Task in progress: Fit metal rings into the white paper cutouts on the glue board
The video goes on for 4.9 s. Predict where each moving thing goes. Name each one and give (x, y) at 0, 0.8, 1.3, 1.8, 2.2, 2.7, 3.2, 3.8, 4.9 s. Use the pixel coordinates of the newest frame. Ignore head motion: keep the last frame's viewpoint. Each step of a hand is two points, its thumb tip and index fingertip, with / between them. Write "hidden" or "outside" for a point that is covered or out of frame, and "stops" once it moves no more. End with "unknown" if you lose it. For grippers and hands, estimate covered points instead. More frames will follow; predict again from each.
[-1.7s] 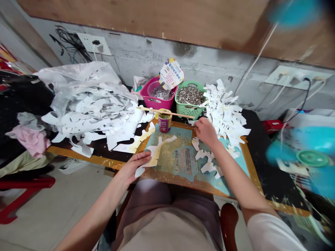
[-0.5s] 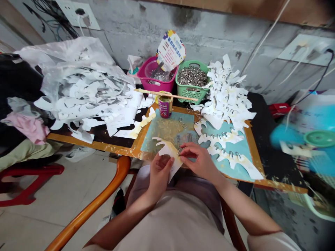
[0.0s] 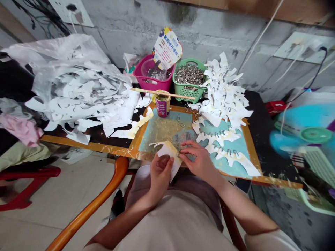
white paper cutout with glued edge: (169, 153) (194, 166) stops
small metal ring: (178, 153) (191, 155) (195, 154) hidden hidden hidden hidden hidden hidden
left hand: (175, 158)/(169, 155) (188, 158)/(195, 150) (189, 158)/(193, 161) (189, 159)/(192, 162) (189, 159)/(191, 162) (189, 159)/(191, 161) (189, 157)/(191, 153) (191, 156)/(192, 156) (190, 157)/(193, 161)
right hand: (182, 155)/(179, 155) (193, 157)/(192, 159) (198, 160)/(195, 154) (195, 158)/(190, 159) (198, 163)/(194, 165) (195, 156)/(191, 157) (195, 154)/(191, 154) (195, 160)/(191, 160) (197, 159)/(192, 159)

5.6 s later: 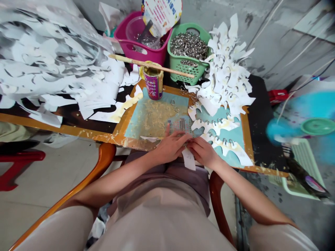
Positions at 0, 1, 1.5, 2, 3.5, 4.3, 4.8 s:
white paper cutout with glued edge: (187, 155) (187, 154) (188, 153) (182, 148) (183, 151) (185, 152) (187, 153)
left hand: (182, 146)/(191, 139) (184, 147)/(186, 149) (184, 147)/(187, 148) (177, 143)/(183, 136) (179, 144)/(182, 147) (177, 155)/(185, 149) (183, 147)/(183, 148)
right hand: (190, 148)/(186, 149) (191, 147)/(186, 148) (198, 149)/(190, 146) (193, 151)/(188, 141) (190, 155)/(185, 149) (189, 150)/(187, 146) (190, 149)/(188, 147)

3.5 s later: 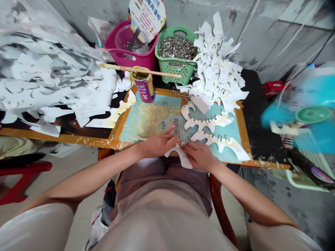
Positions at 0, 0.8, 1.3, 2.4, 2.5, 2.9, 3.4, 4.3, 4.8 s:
white paper cutout with glued edge: (177, 150) (180, 152) (182, 152) (183, 154) (183, 154) (182, 149) (172, 149) (178, 156) (172, 149)
small metal ring: (178, 144) (179, 143) (180, 140) (180, 142) (179, 142) (178, 143) (181, 146) (184, 144) (186, 142)
left hand: (173, 144)/(176, 147) (172, 155)/(180, 148) (177, 147)/(178, 147) (178, 147)/(176, 148) (176, 148)/(177, 148) (173, 156)/(178, 150) (170, 153)/(172, 143) (178, 149)/(173, 153) (160, 167)/(163, 152)
right hand: (186, 154)/(181, 149) (184, 149)/(182, 145) (186, 148)/(183, 146) (186, 150)/(182, 148) (187, 151)/(182, 148) (193, 145)/(188, 143) (180, 147)/(185, 148) (186, 155)/(184, 151) (185, 151)/(188, 155)

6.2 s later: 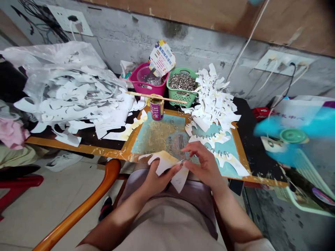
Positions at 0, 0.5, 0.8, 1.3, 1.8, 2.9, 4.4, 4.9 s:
white paper cutout with glued edge: (167, 162) (170, 154) (170, 155) (170, 154) (173, 155) (169, 155) (160, 146) (163, 134)
small metal ring: (182, 162) hidden hidden hidden hidden (181, 158) (172, 145) (169, 129)
left hand: (179, 167)/(175, 165) (180, 162)/(166, 173) (180, 158)/(165, 169) (182, 159)/(166, 169) (181, 168)/(169, 169) (177, 157)/(175, 157) (158, 148)/(158, 155) (153, 138)/(157, 143)
right hand: (188, 158)/(185, 156) (184, 157)/(180, 156) (181, 158)/(176, 155) (182, 154)/(178, 150) (182, 154)/(182, 159) (180, 163)/(182, 165) (174, 150)/(171, 137) (169, 133)/(169, 131)

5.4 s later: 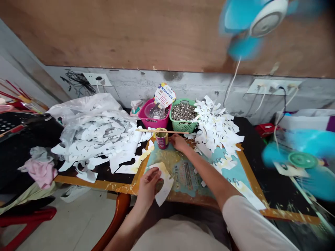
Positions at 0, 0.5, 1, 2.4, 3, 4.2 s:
white paper cutout with glued edge: (164, 177) (165, 171) (163, 166) (161, 164) stops
small metal ring: hidden (178, 153) (171, 165) (167, 166) (169, 166) (167, 166)
right hand: (172, 141)/(170, 141) (180, 153)/(178, 152) (173, 164)/(173, 163) (169, 168)/(168, 166) stops

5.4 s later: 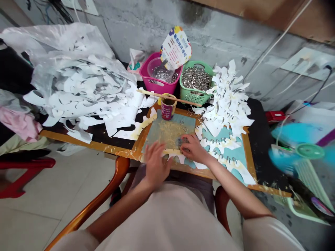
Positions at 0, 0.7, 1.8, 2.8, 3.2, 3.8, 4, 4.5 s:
white paper cutout with glued edge: (175, 154) (183, 156) stops
small metal ring: (180, 148) (185, 149) hidden (187, 151) (185, 151) stops
left hand: (171, 157)/(166, 148) (180, 153)/(185, 145) (181, 153)/(182, 155) (180, 155)/(183, 155) (181, 155)/(184, 155) (180, 155)/(184, 155) (180, 156)/(184, 155) (179, 151)/(183, 149)
right hand: (183, 150)/(182, 152) (188, 154)/(185, 147) (187, 152)/(182, 154) (192, 156)/(186, 155) (188, 152)/(187, 152) (188, 152)/(188, 153) (191, 153)/(187, 147) (190, 157)/(185, 147)

